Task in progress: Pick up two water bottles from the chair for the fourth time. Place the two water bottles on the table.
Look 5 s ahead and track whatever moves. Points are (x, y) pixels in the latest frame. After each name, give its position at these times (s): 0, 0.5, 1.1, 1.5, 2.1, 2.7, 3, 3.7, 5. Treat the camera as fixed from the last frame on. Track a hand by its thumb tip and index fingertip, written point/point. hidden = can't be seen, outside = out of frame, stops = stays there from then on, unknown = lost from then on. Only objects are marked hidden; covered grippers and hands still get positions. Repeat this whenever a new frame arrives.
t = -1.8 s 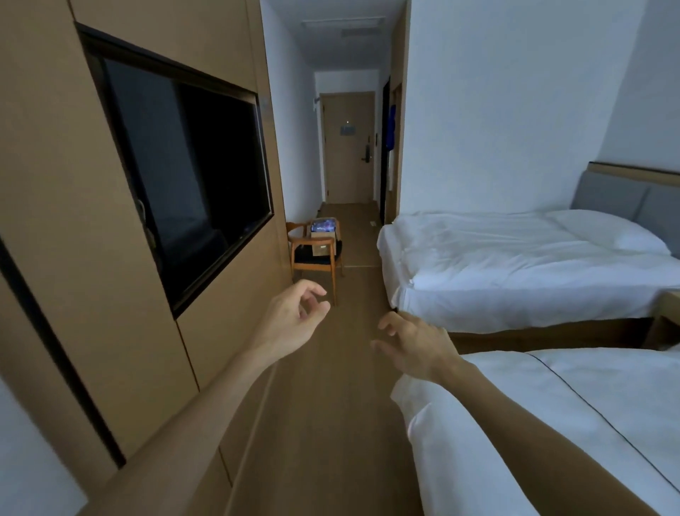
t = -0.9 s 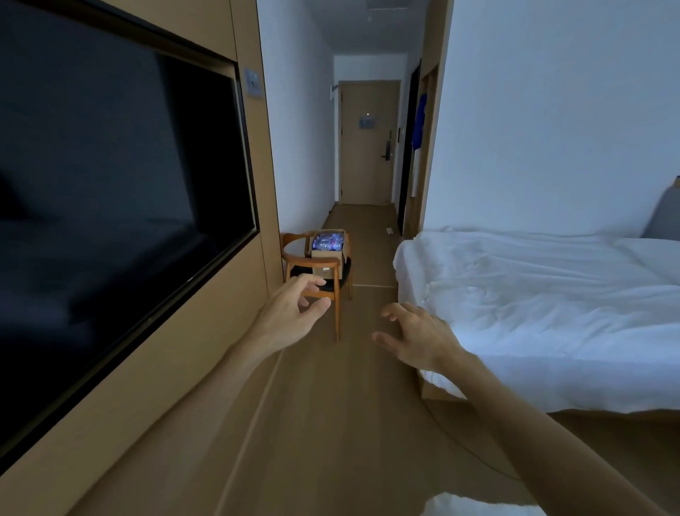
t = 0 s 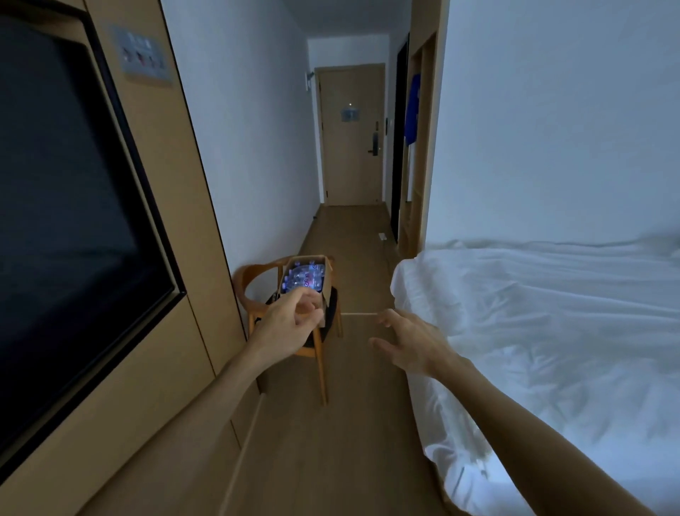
clear water bottle with purple cap: hidden hidden hidden (306, 287) (306, 287) (306, 287) (307, 288) (308, 282) (324, 289)
clear water bottle with purple cap: hidden hidden hidden (307, 282) (307, 282) (307, 282) (307, 282) (309, 282) (289, 276)
left hand: (322, 309)/(323, 298) (330, 259)/(327, 251) (326, 226)/(323, 222) (323, 223)/(321, 219) (291, 248)/(287, 248) (288, 275)/(284, 280) (289, 278)/(285, 281) (292, 274)/(294, 277) (306, 269)/(318, 279)
right hand: (369, 339)/(377, 317) (362, 282)/(366, 272) (350, 238)/(352, 237) (343, 231)/(343, 231) (314, 244)/(312, 246) (296, 262)/(296, 264) (290, 266)/(290, 269) (289, 275)/(288, 274) (264, 269)/(265, 269)

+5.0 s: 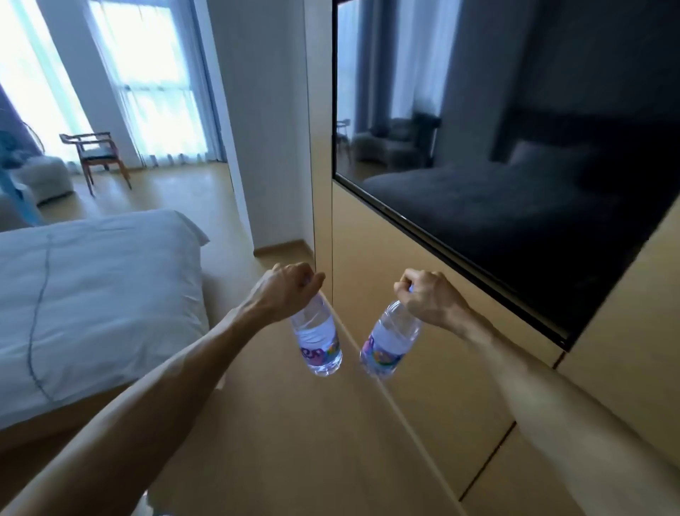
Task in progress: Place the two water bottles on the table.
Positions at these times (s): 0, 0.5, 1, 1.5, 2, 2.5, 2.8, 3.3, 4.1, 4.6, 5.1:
clear water bottle with purple cap: (317, 333) (237, 220) (205, 175) (181, 149) (178, 134) (174, 125) (169, 124) (164, 113) (160, 110) (158, 105) (164, 104)
clear water bottle with purple cap: (390, 336) (294, 214) (248, 166) (213, 144) (205, 131) (199, 121) (192, 119) (185, 113) (177, 108) stops
left hand: (321, 272)/(309, 291) (227, 167)/(222, 183) (192, 130)/(188, 143) (170, 112)/(168, 123) (166, 103)/(165, 111) (165, 98)/(166, 105) (160, 98)/(159, 108) (156, 92)/(155, 101) (153, 91)/(152, 98) (152, 90)/(151, 96) (159, 90)/(157, 96)
right hand: (401, 287)/(409, 298) (296, 174)/(304, 183) (245, 134)/(250, 141) (207, 117)/(212, 121) (199, 106)/(204, 112) (193, 100)/(197, 104) (186, 101)/(189, 104) (180, 97)/(183, 100) stops

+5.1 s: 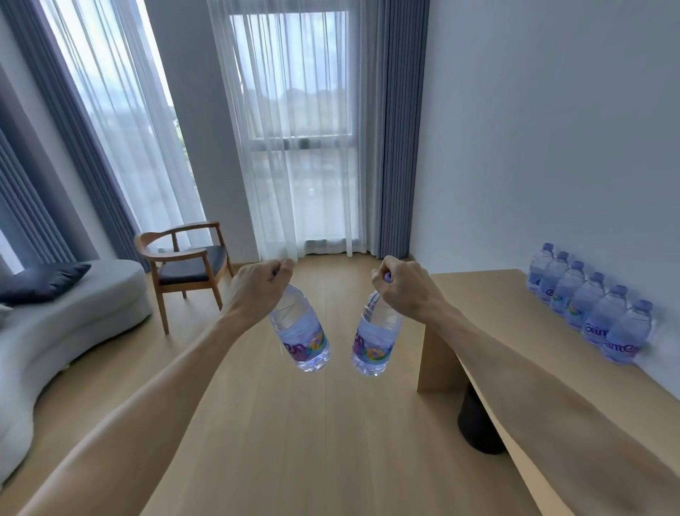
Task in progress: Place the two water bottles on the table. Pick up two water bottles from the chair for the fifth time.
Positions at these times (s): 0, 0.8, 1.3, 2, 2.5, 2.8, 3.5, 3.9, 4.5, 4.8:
clear water bottle with purple cap: (301, 328) (358, 227) (422, 218) (486, 235) (510, 247) stops
clear water bottle with purple cap: (376, 331) (395, 235) (455, 233) (514, 252) (525, 257) stops
left hand: (288, 258)/(274, 289) (360, 194)/(348, 204) (429, 195)/(416, 201) (499, 226)/(486, 225) (531, 245)/(518, 248) (527, 251)/(525, 250) (525, 251)/(531, 250) (526, 247)/(534, 244) (547, 238)/(548, 237) (582, 248)/(583, 246)
right hand: (376, 271)/(385, 282) (405, 210)/(408, 216) (473, 214)/(475, 218) (536, 243)/(536, 248) (537, 254)/(542, 258) (529, 257)/(540, 258) (533, 259)/(540, 256) (530, 257)/(548, 259) (551, 265)/(559, 269) (569, 282)/(577, 288)

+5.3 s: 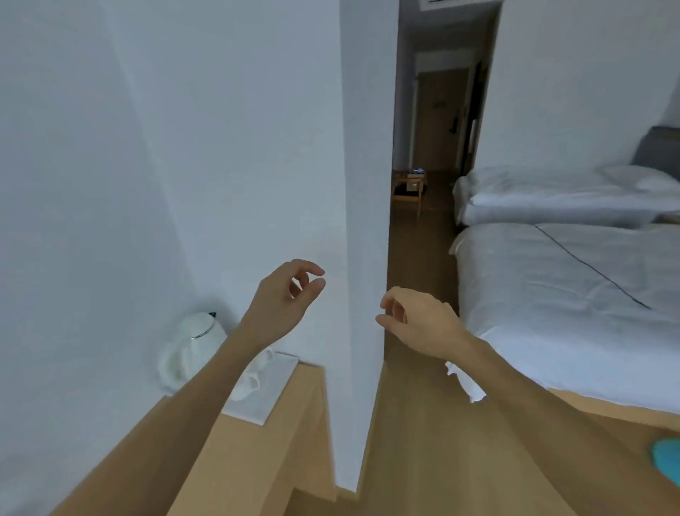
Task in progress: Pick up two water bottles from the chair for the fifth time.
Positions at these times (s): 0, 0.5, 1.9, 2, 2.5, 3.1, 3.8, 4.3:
left hand: (321, 281)/(324, 276) (444, 212)/(446, 210) (450, 157)/(451, 154) (448, 154)/(449, 151) (447, 147)/(447, 146) (444, 141)/(444, 140) (436, 137)/(436, 137) (436, 136)/(436, 134)
right hand: (375, 317)/(382, 310) (477, 245)/(483, 241) (465, 175)/(468, 174) (463, 171)/(465, 170) (460, 162)/(462, 161) (454, 153)/(456, 153) (446, 148)/(448, 147) (444, 143)/(446, 143)

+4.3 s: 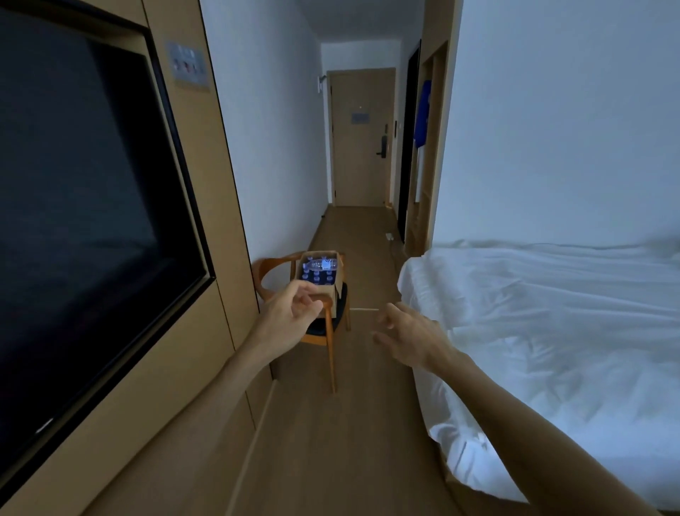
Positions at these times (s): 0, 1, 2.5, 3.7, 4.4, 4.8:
clear water bottle with purple lettering: hidden hidden (322, 254) (314, 239) (309, 232) (308, 232)
left hand: (320, 302)/(321, 291) (331, 219)/(333, 217) (309, 237)/(309, 236) (300, 234)/(297, 241) (295, 232)/(296, 233) (297, 233)/(298, 235)
right hand: (371, 332)/(378, 320) (355, 239)/(358, 234) (326, 250)/(326, 251) (320, 243)/(310, 244) (316, 254)/(310, 258) (321, 261)/(317, 261)

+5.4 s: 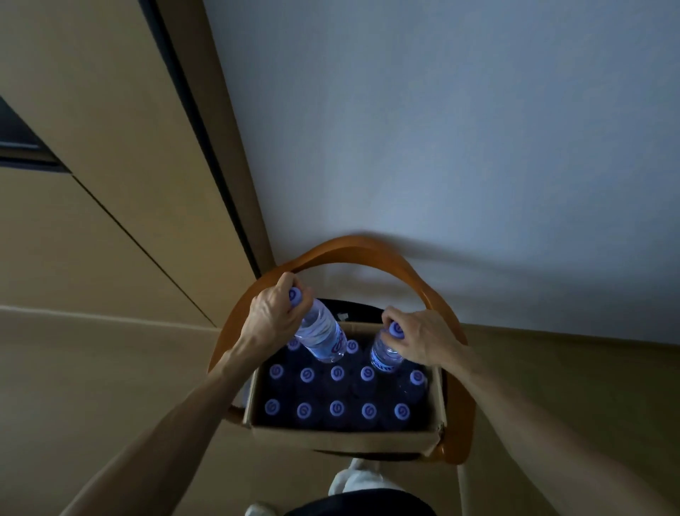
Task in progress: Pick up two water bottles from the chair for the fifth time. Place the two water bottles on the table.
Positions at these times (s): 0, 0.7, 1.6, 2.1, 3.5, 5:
clear water bottle with purple lettering: (319, 330) outside hidden hidden hidden hidden
clear water bottle with purple lettering: (389, 350) (73, 261) outside outside outside hidden
left hand: (308, 291)/(298, 296) outside unknown
right hand: (380, 334)/(391, 327) (68, 176)/(95, 178) outside unknown

